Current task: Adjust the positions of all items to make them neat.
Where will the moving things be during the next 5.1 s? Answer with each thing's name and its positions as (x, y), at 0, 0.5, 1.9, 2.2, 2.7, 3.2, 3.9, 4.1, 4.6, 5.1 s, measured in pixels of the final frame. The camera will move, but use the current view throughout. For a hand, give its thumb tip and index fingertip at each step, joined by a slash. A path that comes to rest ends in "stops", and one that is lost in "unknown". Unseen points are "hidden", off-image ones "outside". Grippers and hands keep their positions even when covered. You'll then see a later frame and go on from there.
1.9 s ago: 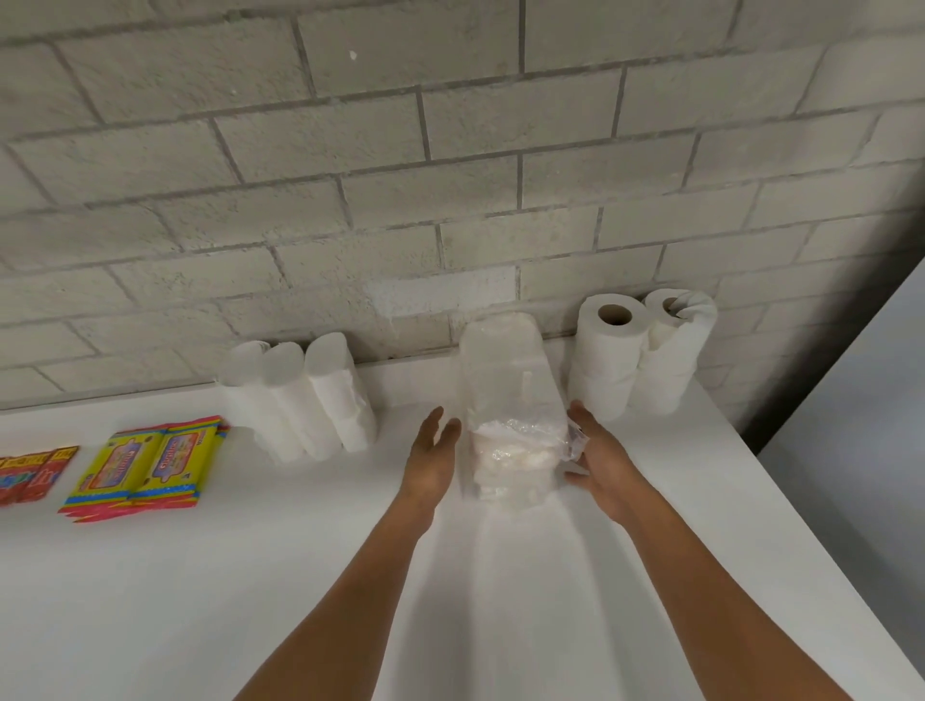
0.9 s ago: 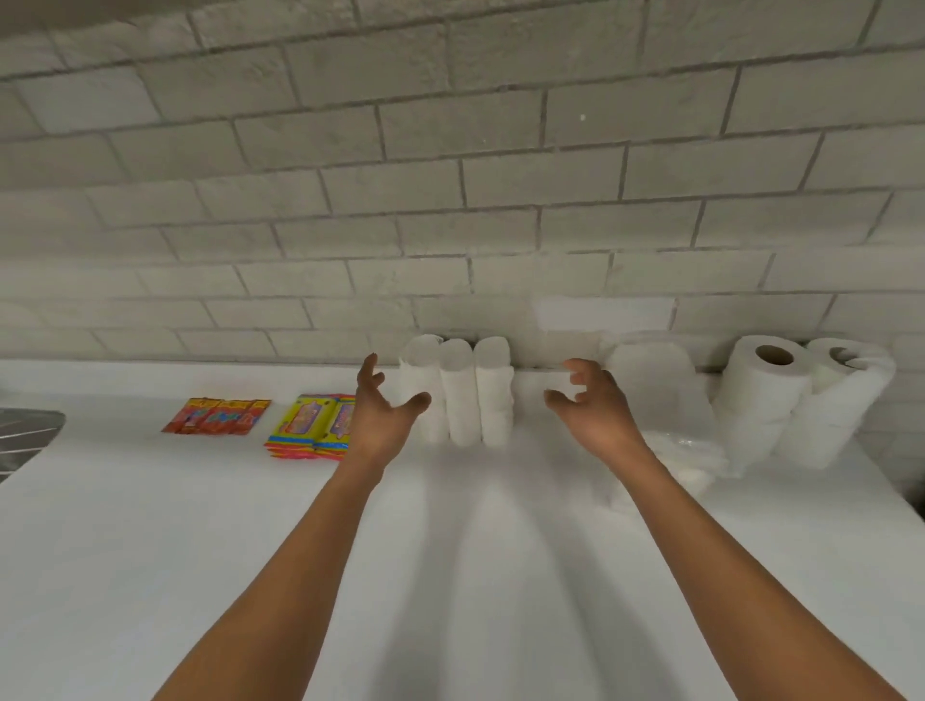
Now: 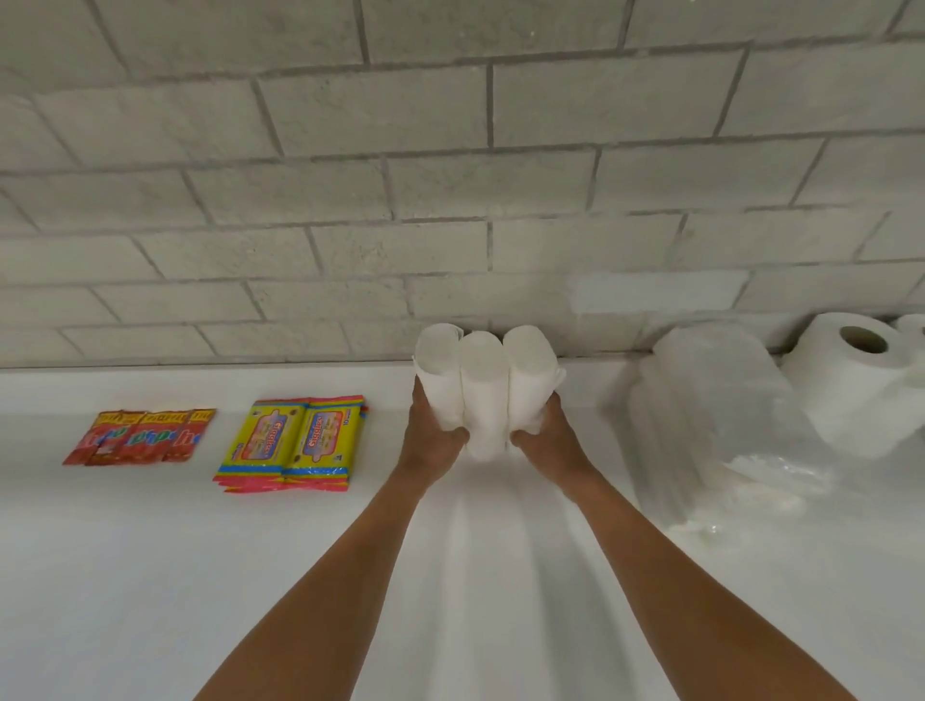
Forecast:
bunch of three white paper towel bundles: (486, 384) (525, 383) (524, 382) (525, 382) (540, 388) stops
stack of yellow snack packets: (292, 442) (292, 442) (292, 442) (292, 442) (292, 442) (292, 442) (295, 444) (300, 442) (302, 441) (322, 443)
left hand: (478, 435)/(448, 372) (531, 424)/(470, 368) (498, 401)/(459, 373) (504, 406)/(467, 374) (480, 460)/(444, 414) (370, 550)/(356, 496) (232, 486)/(234, 440) (247, 471)/(249, 429) (264, 456)/(262, 422) (287, 457)/(284, 422)
right hand: (510, 437)/(529, 387) (537, 427)/(572, 387) (526, 414)/(583, 383) (522, 414)/(583, 384) (543, 464)/(601, 423) (460, 551)/(472, 504) (318, 478)/(342, 438) (309, 475)/(327, 436) (301, 472)/(319, 439) (324, 464)/(335, 444)

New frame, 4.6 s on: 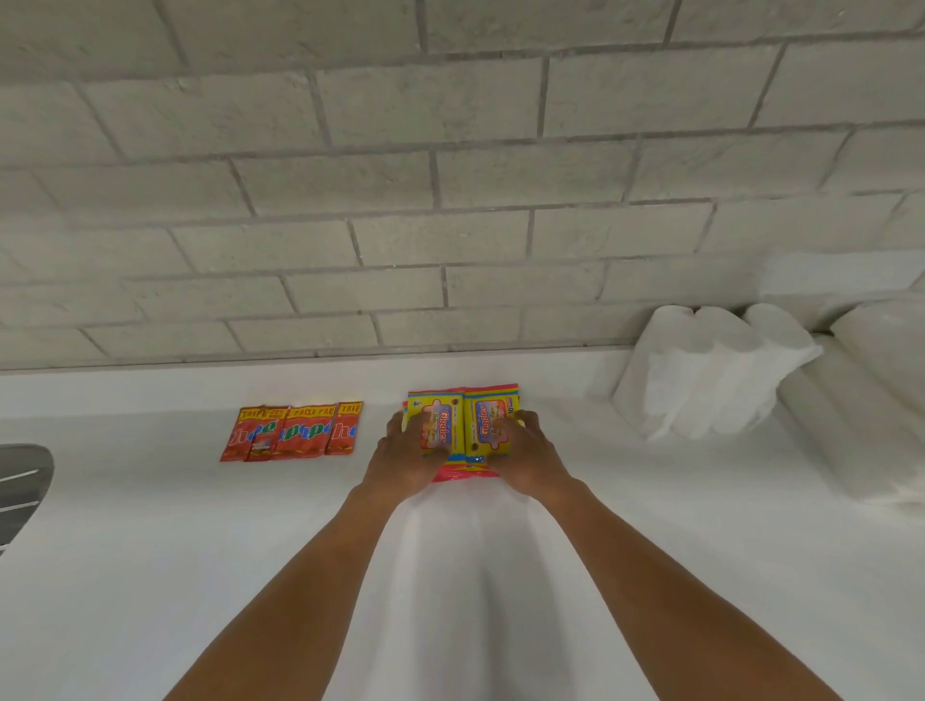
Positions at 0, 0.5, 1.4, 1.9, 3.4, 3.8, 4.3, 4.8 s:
stack of yellow snack packets: (464, 429) (484, 431) (523, 427) (530, 428) (522, 430) stops
row of red-orange sachets: (292, 431) (292, 431) (292, 431) (292, 431) (295, 429) (296, 430) (335, 430) (374, 428)
left hand: (446, 444)/(429, 411) (467, 445)/(449, 411) (530, 461)/(494, 409) (492, 486)/(467, 440) (261, 476)/(270, 433) (261, 480)/(275, 434) (310, 482)/(312, 435) (362, 479)/(353, 433)
right hand: (489, 458)/(494, 425) (509, 449)/(509, 431) (548, 454)/(552, 423) (553, 464)/(554, 428) (298, 467)/(309, 430) (299, 469)/(303, 435) (341, 469)/(346, 435) (380, 468)/(385, 434)

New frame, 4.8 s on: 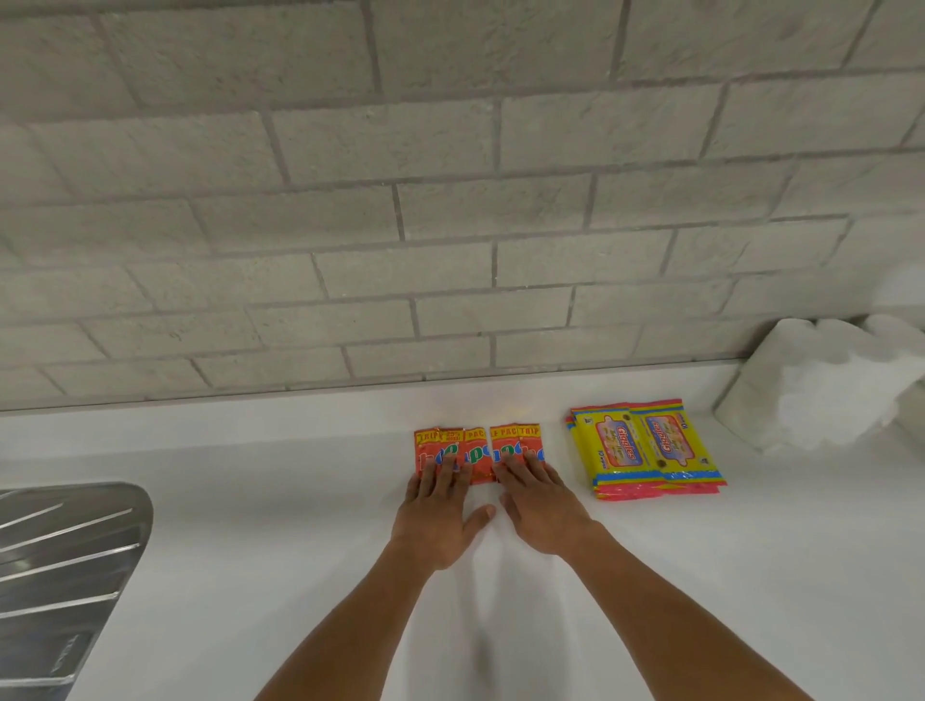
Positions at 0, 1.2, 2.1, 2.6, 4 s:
row of red-orange sachets: (478, 451) (434, 450) stops
left hand: (489, 505)/(464, 457) (441, 502)/(422, 454) (419, 504)/(396, 459) (426, 502)/(401, 458) (493, 514)/(470, 458)
right hand: (502, 493)/(497, 457) (456, 494)/(451, 456) (443, 494)/(440, 457) (443, 494)/(440, 456) (529, 490)/(526, 451)

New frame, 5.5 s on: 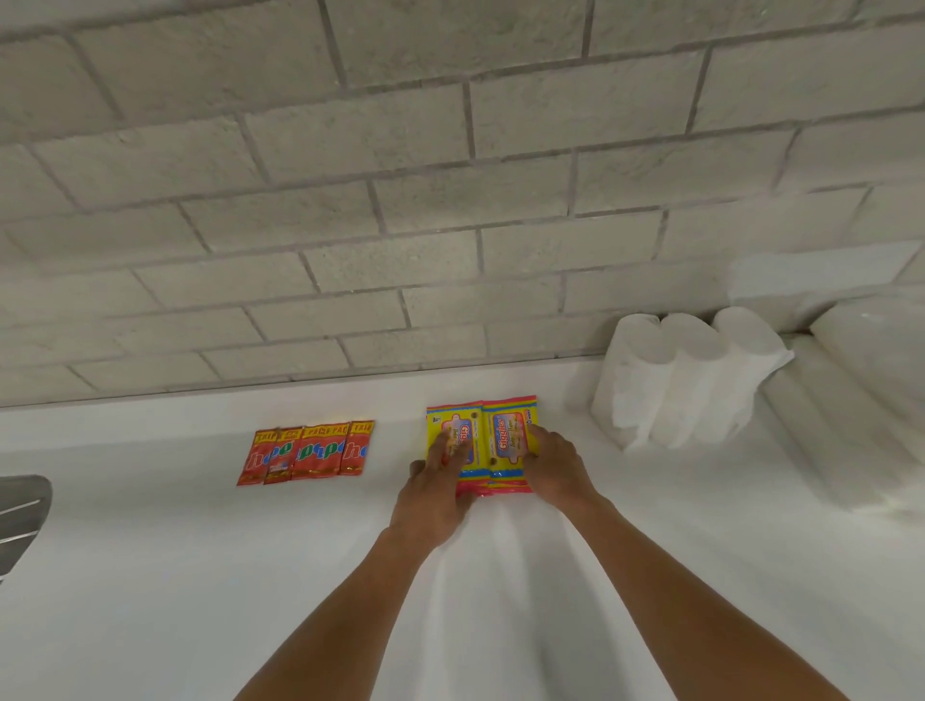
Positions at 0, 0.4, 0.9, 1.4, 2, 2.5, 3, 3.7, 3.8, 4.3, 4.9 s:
bunch of three white paper towel bundles: (688, 377) (688, 377) (688, 377) (688, 377) (688, 377) (688, 377) (671, 377) (640, 380) stops
left hand: (476, 491)/(465, 438) (469, 492)/(458, 439) (465, 499)/(457, 441) (500, 556)/(486, 491) (655, 551)/(625, 464) (675, 440)/(610, 390) (683, 416)/(612, 365) (636, 415)/(597, 371) (629, 409)/(593, 371) (632, 416)/(589, 377) (719, 483)/(667, 443)
right hand: (533, 451)/(526, 428) (525, 451)/(518, 429) (535, 457)/(533, 427) (594, 545)/(585, 513) (737, 560)/(743, 518) (787, 444)/(811, 405) (740, 415)/(748, 361) (687, 420)/(695, 372) (682, 419)/(690, 372) (689, 414)/(707, 372) (793, 457)/(788, 415)

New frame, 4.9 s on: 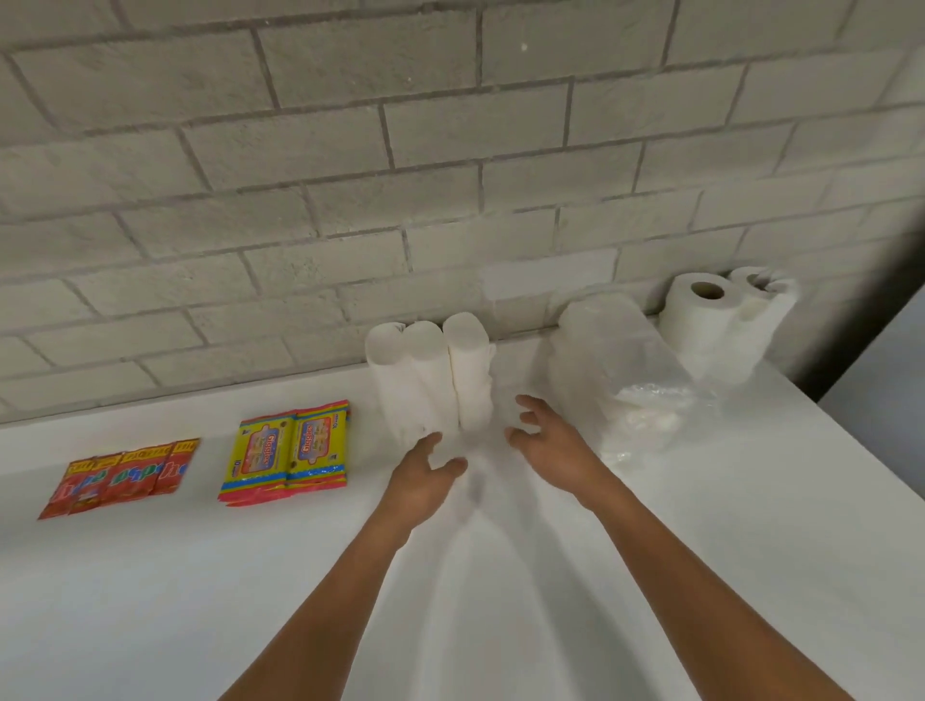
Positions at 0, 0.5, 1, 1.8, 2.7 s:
stack of plastic-wrapped white tissue packs: (622, 376) (622, 376) (610, 386) (589, 389) (593, 390)
left hand: (464, 455)/(438, 427) (584, 379)/(556, 356) (604, 353)/(562, 364) (575, 363)/(598, 369) (577, 367)/(601, 378)
right hand: (507, 426)/(518, 394) (731, 337)/(712, 324) (689, 342)/(652, 359) (648, 348)/(605, 366) (653, 349)/(607, 370)

